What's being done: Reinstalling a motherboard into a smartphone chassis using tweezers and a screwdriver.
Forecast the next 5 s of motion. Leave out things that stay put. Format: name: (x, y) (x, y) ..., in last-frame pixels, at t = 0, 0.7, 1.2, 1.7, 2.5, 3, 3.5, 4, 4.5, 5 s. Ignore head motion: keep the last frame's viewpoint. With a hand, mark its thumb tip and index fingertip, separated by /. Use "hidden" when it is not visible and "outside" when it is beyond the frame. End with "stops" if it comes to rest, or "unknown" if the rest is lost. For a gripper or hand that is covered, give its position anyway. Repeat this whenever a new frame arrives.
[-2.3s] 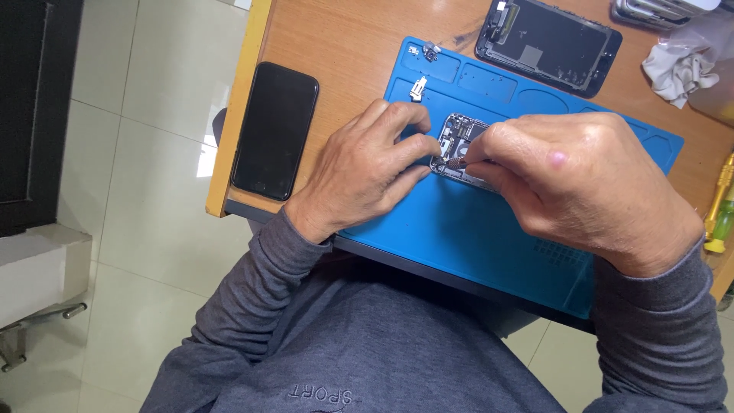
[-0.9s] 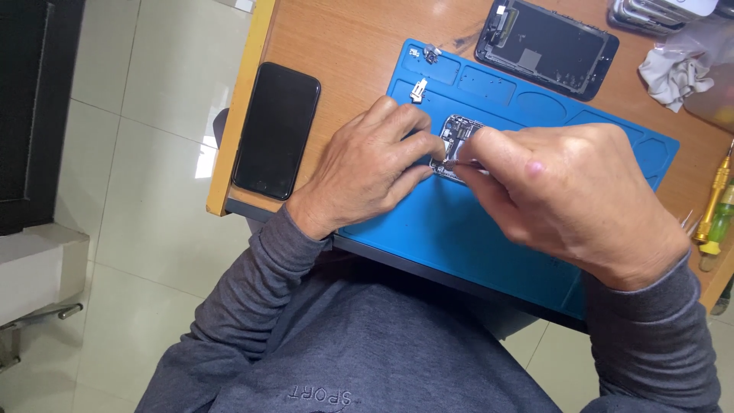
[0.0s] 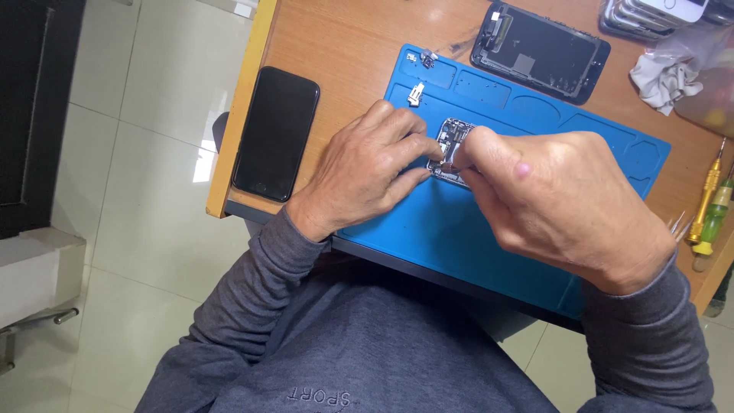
left hand: (430, 170)/(433, 151) (431, 171)/(434, 152) (431, 168)/(433, 156) (433, 169)/(433, 158) (430, 172)/(427, 157) (429, 170)/(426, 159) (398, 160)/(424, 152) (389, 152)/(420, 147) (389, 152)/(419, 146) (393, 147)/(419, 148)
right hand: (476, 160)/(495, 176) (473, 160)/(483, 166) (457, 162)/(507, 175) (468, 168)/(481, 161) (466, 152)/(511, 181) (460, 155)/(511, 176) (469, 163)/(502, 170) (462, 161)/(507, 186) (484, 161)/(496, 177) (474, 157)/(514, 177)

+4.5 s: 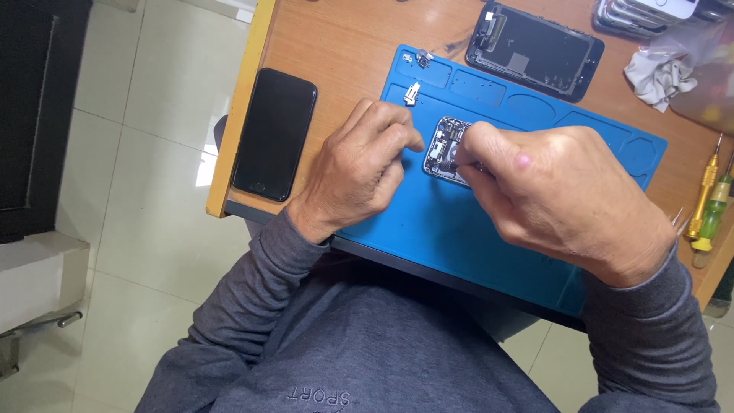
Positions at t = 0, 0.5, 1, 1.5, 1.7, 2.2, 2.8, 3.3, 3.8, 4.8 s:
left hand: (385, 152)/(414, 144) (389, 146)/(414, 146) (397, 147)/(418, 146) (398, 149)/(415, 149) (397, 149)/(413, 151) (431, 162)/(425, 154) (428, 166)/(422, 155) stops
right hand: (479, 158)/(490, 174) (469, 155)/(508, 174) (464, 153)/(504, 178) (460, 157)/(504, 176) (459, 156)/(508, 173) (474, 151)/(522, 161) (473, 154)/(521, 164) (458, 164)/(513, 171) (453, 164)/(507, 168) (450, 163)/(502, 167)

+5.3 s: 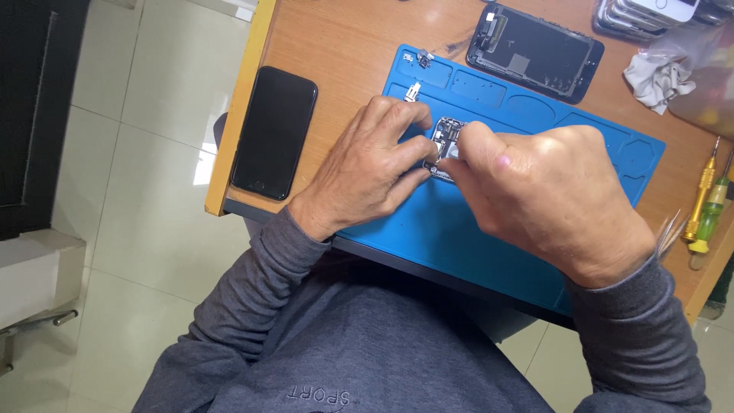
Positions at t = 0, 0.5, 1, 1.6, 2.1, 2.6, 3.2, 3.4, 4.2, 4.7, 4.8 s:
copper precision screwdriver: (440, 164) (441, 165) (443, 166) (450, 166) (468, 158) (456, 159) (527, 143) (582, 138) (553, 145) (457, 165) (456, 165)
left hand: (430, 166)/(426, 154) (428, 169)/(426, 153) (429, 170)/(426, 152) (428, 171)/(420, 150) (432, 167)/(427, 153) (434, 165)/(423, 156) (432, 165)/(422, 157) (431, 166)/(424, 157) (429, 162)/(434, 148) (387, 144)/(414, 144) (386, 141)/(415, 144)
right hand: (448, 156)/(503, 173) (451, 154)/(502, 181) (456, 160)/(509, 171) (463, 160)/(513, 172) (486, 154)/(535, 165) (465, 156)/(516, 164) (531, 145)/(574, 138) (577, 136)/(602, 143) (555, 151)/(563, 145) (470, 175)/(480, 169) (463, 177)/(479, 171)

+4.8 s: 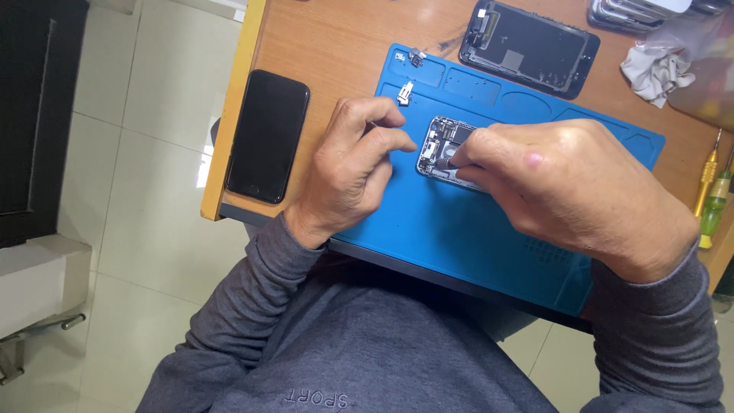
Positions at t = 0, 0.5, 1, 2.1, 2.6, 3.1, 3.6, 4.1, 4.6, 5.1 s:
copper precision screwdriver: (450, 164) (447, 166) (446, 168) (442, 164) (509, 139) (519, 144) (605, 130) (574, 92) (557, 105) (545, 112)
left hand: (378, 141)/(408, 144) (373, 141)/(405, 144) (375, 139)/(404, 142) (390, 148)/(412, 145) (416, 160)/(414, 159) (415, 161)/(412, 162) (408, 151)/(435, 149) (614, 272)/(644, 277) (640, 281)/(650, 281) (634, 278)/(645, 282)
right hand: (457, 177)/(473, 170) (457, 178)/(478, 173) (460, 168)/(491, 183) (460, 159)/(492, 171) (525, 131)/(559, 149) (532, 133)/(571, 154) (609, 124)/(617, 131) (584, 95)/(587, 85) (575, 99)/(572, 102) (562, 106)/(557, 113)

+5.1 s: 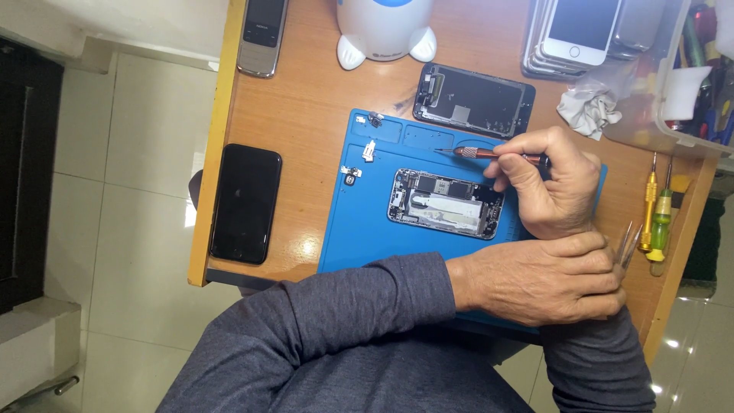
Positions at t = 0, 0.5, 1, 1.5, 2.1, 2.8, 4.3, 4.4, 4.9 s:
left hand: (594, 296)/(605, 298) (592, 294)/(606, 296) (595, 295)/(609, 295) (595, 296)/(614, 293) (488, 248)/(483, 230) (408, 142)/(413, 133) (426, 143)/(429, 150) (425, 141)/(430, 152) (419, 136)/(426, 152)
right hand: (506, 148)/(504, 153) (499, 150)/(496, 151) (508, 149)/(502, 150) (509, 149)/(502, 150) (516, 140)/(509, 140) (517, 143)/(509, 143) (517, 154)/(513, 158) (518, 154)/(515, 157) (523, 165)/(522, 153)

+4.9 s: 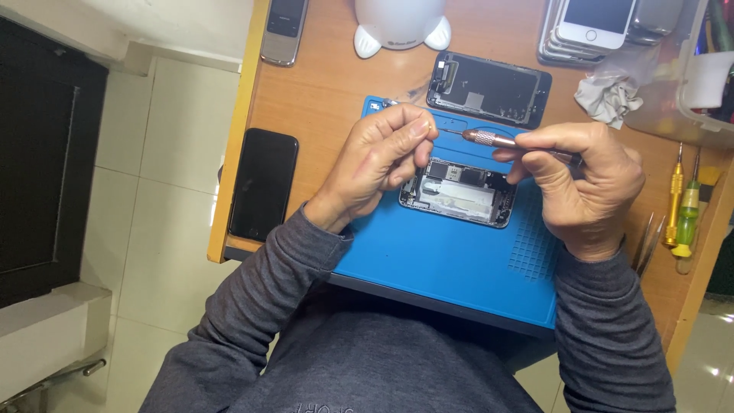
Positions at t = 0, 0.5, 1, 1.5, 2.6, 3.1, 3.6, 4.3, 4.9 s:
copper precision screwdriver: (510, 142) (507, 144) (506, 145) (505, 142) (506, 155) (465, 186) (454, 188) (445, 190) (440, 190)
left hand: (426, 122)/(433, 138) (428, 125)/(436, 140) (430, 127)/(436, 140) (430, 126)/(434, 143) (398, 109)/(411, 127) (397, 213)/(393, 213) (396, 206)/(403, 189) (388, 200)/(400, 189) (387, 199)/(402, 190)
right hand: (529, 150)/(529, 140) (526, 152)/(527, 141) (524, 147)/(525, 144) (524, 144)/(523, 141) (519, 159)/(530, 150) (478, 192)/(481, 184) (463, 188)/(470, 187) (453, 190)/(462, 189) (448, 195)/(458, 192)

